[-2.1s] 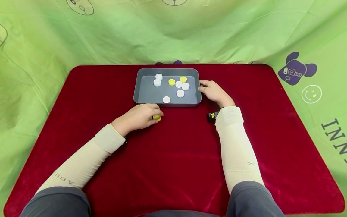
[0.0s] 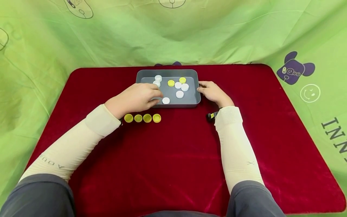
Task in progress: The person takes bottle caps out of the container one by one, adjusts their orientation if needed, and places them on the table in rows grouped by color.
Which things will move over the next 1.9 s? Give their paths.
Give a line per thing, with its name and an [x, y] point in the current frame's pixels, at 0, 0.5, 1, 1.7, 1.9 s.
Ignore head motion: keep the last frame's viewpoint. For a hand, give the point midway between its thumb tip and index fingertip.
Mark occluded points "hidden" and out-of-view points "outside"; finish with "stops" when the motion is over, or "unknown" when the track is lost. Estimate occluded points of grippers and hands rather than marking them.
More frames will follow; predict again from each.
left hand: [162, 100] [166, 93] [172, 90] [176, 86] [177, 84]

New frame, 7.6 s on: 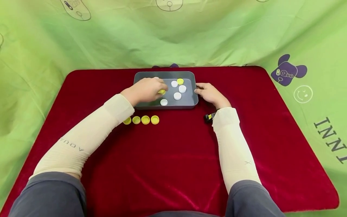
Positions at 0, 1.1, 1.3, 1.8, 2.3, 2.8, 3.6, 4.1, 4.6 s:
yellow bottle cap: [162, 92] [161, 101] [162, 103] [164, 109] [165, 111] [164, 114] [165, 117] stops
left hand: [167, 93] [167, 103] [167, 105] [169, 109] [170, 112] [169, 115] [170, 118] stops

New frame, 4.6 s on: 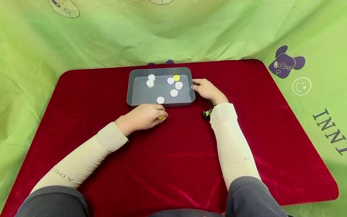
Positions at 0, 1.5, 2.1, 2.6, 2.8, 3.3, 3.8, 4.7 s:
left hand: [167, 119] [167, 120] [167, 121] [167, 120] [168, 119] [173, 117] [174, 111] [178, 96]

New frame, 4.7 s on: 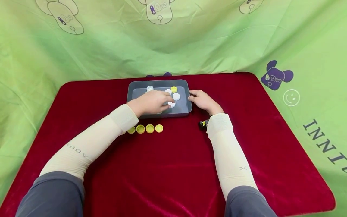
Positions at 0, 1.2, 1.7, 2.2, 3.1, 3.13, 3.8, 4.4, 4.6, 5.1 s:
left hand: [175, 106] [180, 96] [180, 92] [181, 90] stops

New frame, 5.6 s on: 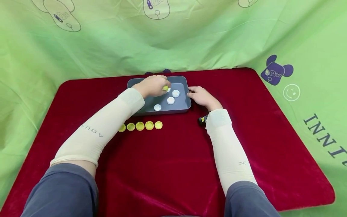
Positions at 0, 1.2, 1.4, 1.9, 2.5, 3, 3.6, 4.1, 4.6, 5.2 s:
yellow bottle cap: [165, 88] [159, 94] [159, 96] [162, 100] [163, 105] [163, 108] [165, 114] [166, 117] [166, 120] [167, 122]
left hand: [172, 90] [166, 96] [166, 97] [169, 102] [170, 106] [170, 109] [172, 116] [173, 118] [173, 121] [174, 124]

